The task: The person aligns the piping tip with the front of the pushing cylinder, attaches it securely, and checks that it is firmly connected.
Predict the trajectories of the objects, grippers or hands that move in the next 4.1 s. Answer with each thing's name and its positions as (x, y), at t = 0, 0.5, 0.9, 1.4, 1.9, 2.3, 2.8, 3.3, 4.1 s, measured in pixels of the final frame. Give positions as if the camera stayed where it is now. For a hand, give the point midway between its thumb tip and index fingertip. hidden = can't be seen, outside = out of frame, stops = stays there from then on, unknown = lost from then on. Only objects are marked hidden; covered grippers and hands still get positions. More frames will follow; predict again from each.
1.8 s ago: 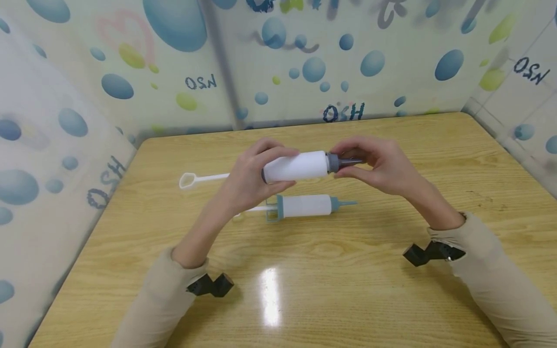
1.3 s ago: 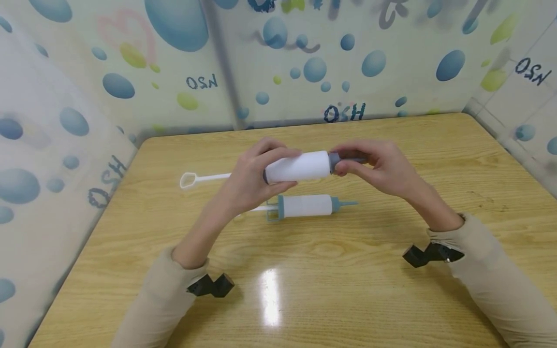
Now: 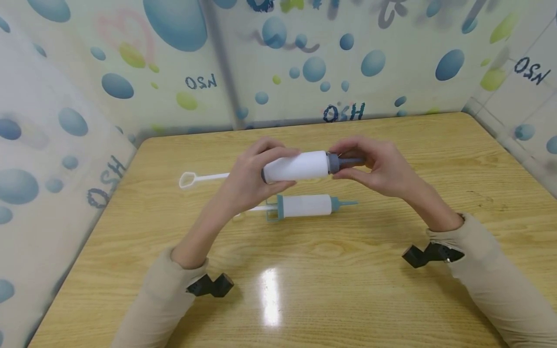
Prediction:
white piping syringe cylinder with grey collar and plunger: (292, 166) (292, 167) (291, 166) (292, 166) (293, 166) (295, 166) (295, 164) (300, 157) (302, 164)
grey piping tip: (338, 162) (338, 161) (337, 160) (338, 160) (339, 158) (340, 158) (338, 155) (345, 147) (337, 160)
left hand: (292, 169) (293, 170) (291, 168) (292, 169) (292, 169) (294, 168) (294, 166) (280, 162) (279, 167)
right hand: (331, 165) (331, 160) (331, 162) (331, 163) (330, 161) (333, 158) (329, 156) (338, 149) (326, 163)

